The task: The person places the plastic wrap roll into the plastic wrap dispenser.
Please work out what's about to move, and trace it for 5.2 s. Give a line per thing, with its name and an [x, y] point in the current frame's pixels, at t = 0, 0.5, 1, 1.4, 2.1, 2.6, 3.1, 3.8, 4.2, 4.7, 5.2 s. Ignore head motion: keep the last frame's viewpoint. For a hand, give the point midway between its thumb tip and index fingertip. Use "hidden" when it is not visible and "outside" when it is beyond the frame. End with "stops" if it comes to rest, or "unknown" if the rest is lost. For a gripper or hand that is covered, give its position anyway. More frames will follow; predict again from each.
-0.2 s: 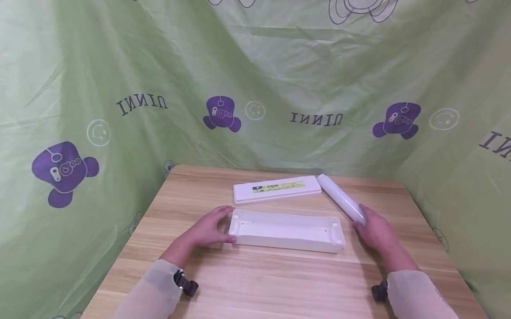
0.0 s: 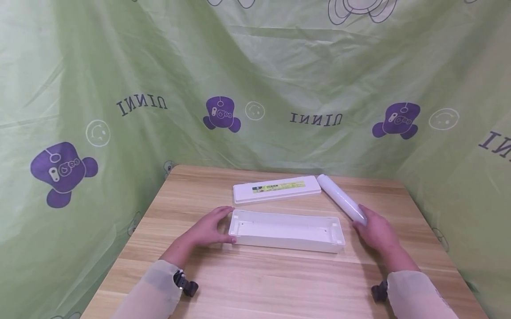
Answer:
white plastic wrap roll: [343, 199] [344, 197] [346, 196] [345, 199] [343, 199] [341, 199] [339, 200] [333, 199] [329, 198] [324, 199] [320, 197]
right hand: [359, 214] [361, 214] [363, 214] [364, 216] [362, 217] [361, 217] [359, 217] [354, 217] [351, 216] [348, 217] [344, 215]

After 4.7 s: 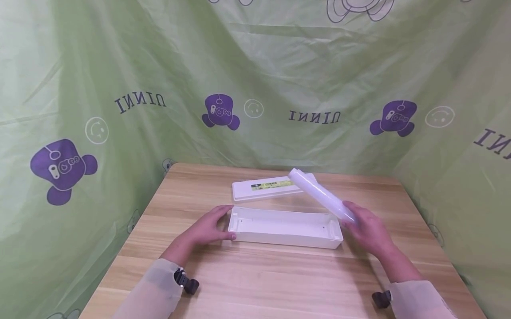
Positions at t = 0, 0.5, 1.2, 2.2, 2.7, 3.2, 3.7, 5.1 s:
white plastic wrap roll: [323, 196] [318, 194] [312, 196] [304, 198] [301, 199] [296, 201] [293, 204] [285, 211]
right hand: [346, 213] [342, 212] [337, 213] [329, 214] [326, 215] [322, 215] [318, 217] [309, 221]

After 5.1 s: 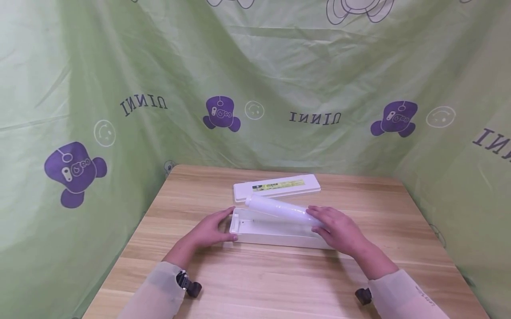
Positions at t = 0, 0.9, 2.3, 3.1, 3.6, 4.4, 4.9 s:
white plastic wrap roll: [286, 212] [281, 216] [279, 222] [280, 224] [280, 225] stops
right hand: [310, 222] [306, 225] [299, 227] [298, 228] stops

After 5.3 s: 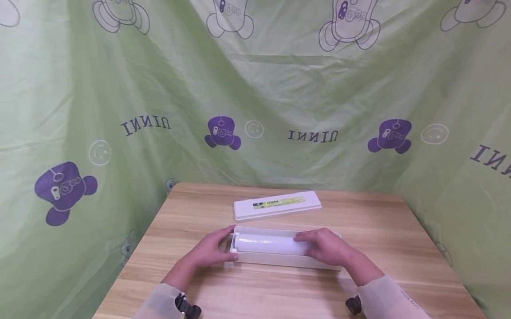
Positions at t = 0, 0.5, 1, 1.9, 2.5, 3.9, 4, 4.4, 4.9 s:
right hand: [301, 247] [302, 246] [307, 242] [314, 242] [320, 244] [327, 249] [328, 249] [331, 249] [335, 248]

